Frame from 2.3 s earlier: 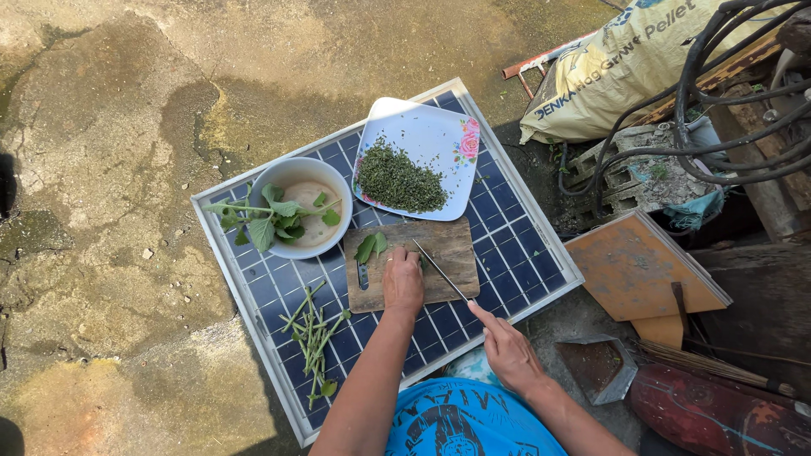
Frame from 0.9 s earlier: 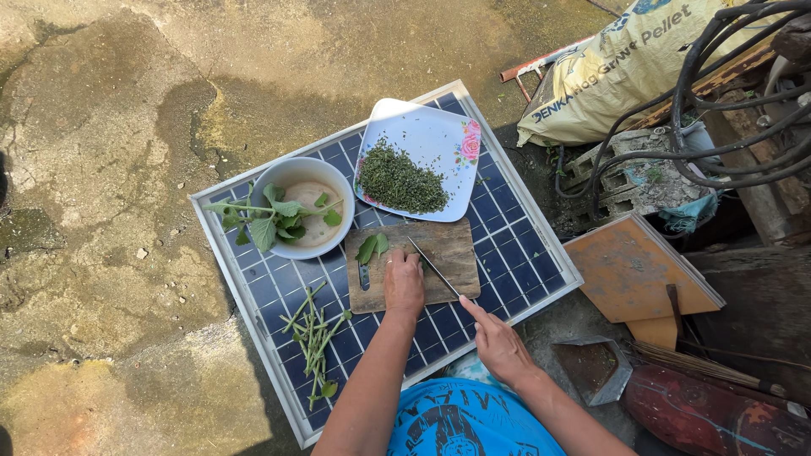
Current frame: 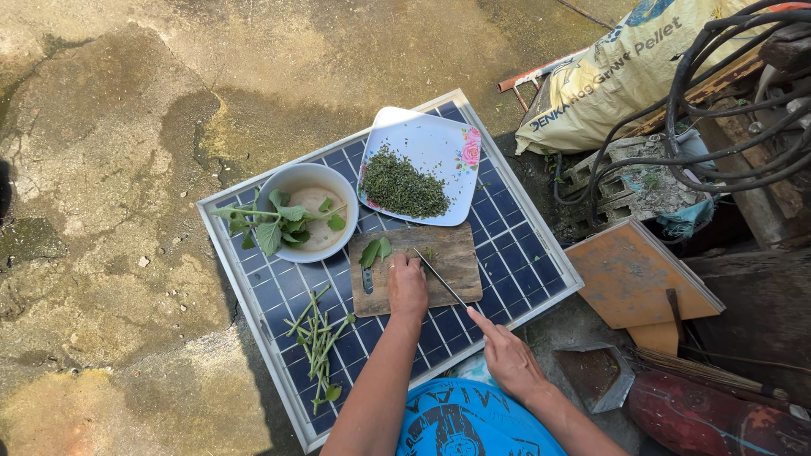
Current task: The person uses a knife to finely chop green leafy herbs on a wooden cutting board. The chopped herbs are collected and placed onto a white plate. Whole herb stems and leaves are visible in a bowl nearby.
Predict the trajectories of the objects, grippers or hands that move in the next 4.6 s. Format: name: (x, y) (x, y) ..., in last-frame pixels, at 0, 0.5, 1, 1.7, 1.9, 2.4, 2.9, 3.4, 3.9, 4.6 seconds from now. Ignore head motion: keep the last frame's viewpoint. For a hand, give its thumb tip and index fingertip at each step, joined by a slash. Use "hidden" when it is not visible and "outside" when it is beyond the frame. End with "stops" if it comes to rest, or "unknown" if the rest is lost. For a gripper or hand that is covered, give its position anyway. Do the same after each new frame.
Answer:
right hand: (488, 340)/(472, 305) (487, 341)/(470, 307) (486, 337)/(470, 303) (489, 338)/(473, 305) (486, 330)/(474, 299) (483, 333)/(466, 301) (486, 337)/(470, 303) (484, 336)/(468, 303) (472, 332)/(459, 299) (478, 332)/(465, 302)

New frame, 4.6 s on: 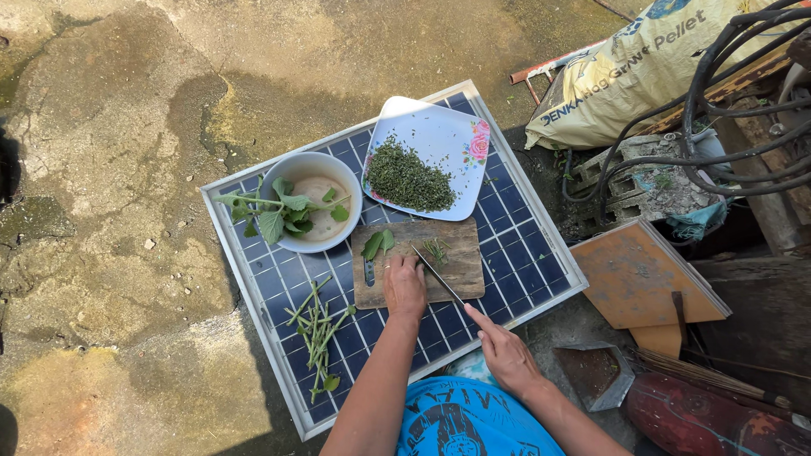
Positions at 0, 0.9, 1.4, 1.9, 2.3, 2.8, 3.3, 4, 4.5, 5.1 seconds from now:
kitchen knife: (447, 285) (448, 280) (437, 276) (455, 277) (445, 284) (432, 272) (446, 277) (429, 272) (447, 280) (430, 276)
right hand: (479, 331)/(467, 300) (480, 329)/(470, 299) (468, 325)/(457, 293) (484, 324)/(474, 292) (478, 329)/(467, 299) (464, 318)/(452, 288) (477, 325)/(466, 294) (463, 317)/(449, 288) (480, 328)/(469, 298) (464, 321)/(451, 291)

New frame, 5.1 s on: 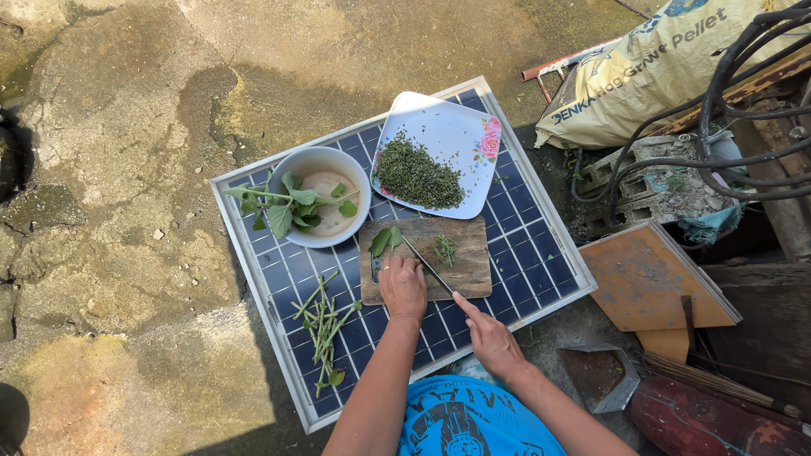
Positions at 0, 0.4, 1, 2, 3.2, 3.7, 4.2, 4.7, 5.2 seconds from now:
kitchen knife: (436, 275) (452, 276) (444, 286) (446, 287) (442, 285) (462, 278) (487, 264) (488, 269) (488, 278)
left hand: (421, 266)/(418, 263) (419, 266)/(416, 264) (419, 268)/(416, 266) (417, 268)/(414, 266) (413, 270)/(410, 267) (426, 275)/(426, 266) (435, 251)/(452, 234) (433, 255)/(432, 258) (429, 267)/(424, 261)
right hand: (469, 321)/(456, 290) (484, 324)/(472, 293) (478, 334)/(464, 302) (480, 336)/(465, 303) (483, 331)/(466, 300) (494, 328)/(483, 296) (512, 318)/(507, 286) (511, 318)/(506, 286) (513, 325)/(506, 291)

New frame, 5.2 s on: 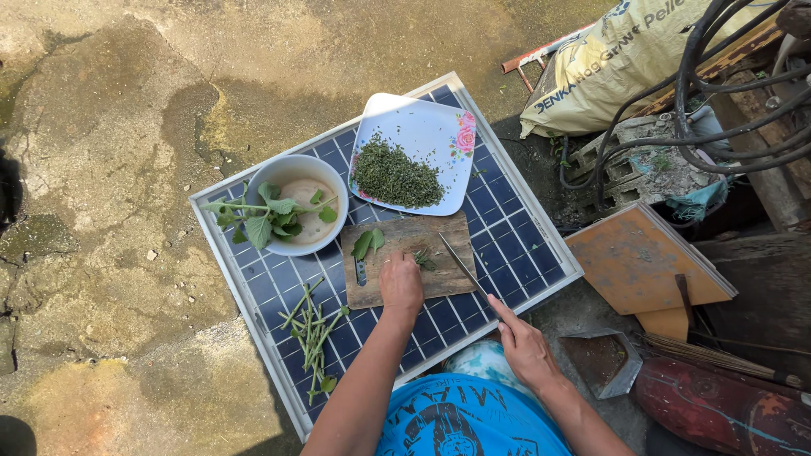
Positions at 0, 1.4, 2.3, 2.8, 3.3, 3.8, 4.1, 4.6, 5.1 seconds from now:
kitchen knife: (471, 276) (467, 281) (462, 282) (459, 286) (478, 267) (462, 269) (453, 278) (449, 272) (442, 265)
left hand: (415, 269)/(410, 263) (437, 282)/(414, 242) (430, 265)/(428, 259) (418, 262)/(416, 258) (432, 274)/(407, 242) (422, 262)/(416, 250) stops
right hand: (499, 322)/(490, 289) (506, 329)/(490, 299) (505, 310)/(486, 289) (504, 312)/(485, 294) (514, 310)/(501, 284) (496, 316)/(484, 289) (488, 325)/(475, 297) (485, 319)/(472, 291) (475, 312)/(463, 284)

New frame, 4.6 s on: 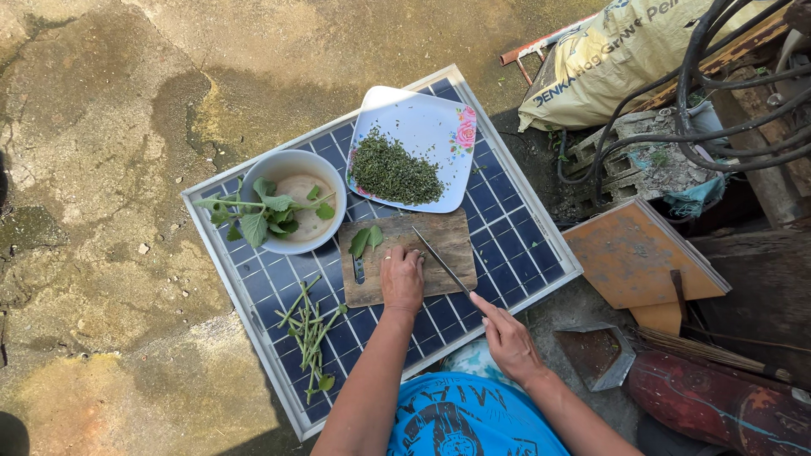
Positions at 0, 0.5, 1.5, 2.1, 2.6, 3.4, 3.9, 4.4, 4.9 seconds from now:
kitchen knife: (451, 272) (444, 265) (449, 275) (429, 268) (446, 279) stops
left hand: (421, 260)/(418, 254) (420, 261)/(416, 251) (417, 261)/(411, 258) (415, 262)/(414, 258) (416, 262)/(410, 258) (416, 263)/(413, 259) (411, 264)/(404, 245) stops
right hand: (487, 320)/(474, 292) (477, 313)/(465, 284) (482, 323)/(471, 294) (462, 311)/(451, 284) (481, 324)/(467, 296) stops

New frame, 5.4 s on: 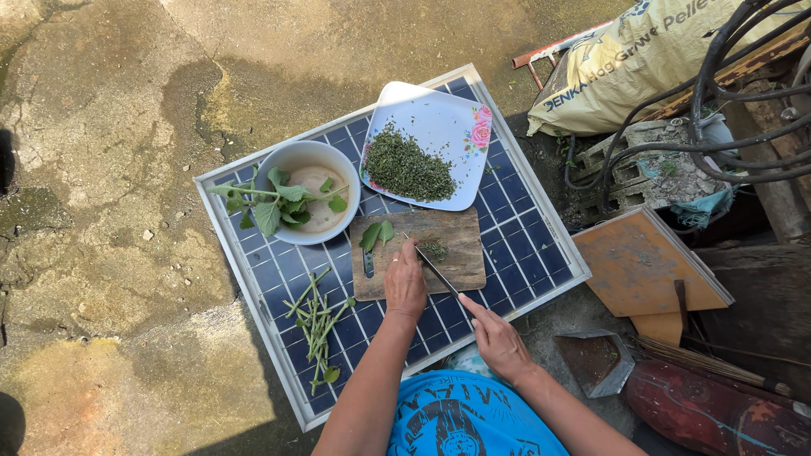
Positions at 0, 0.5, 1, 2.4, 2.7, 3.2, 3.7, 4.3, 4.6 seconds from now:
left hand: (418, 264)/(412, 241) (420, 266)/(411, 250) (419, 264)/(414, 261) stops

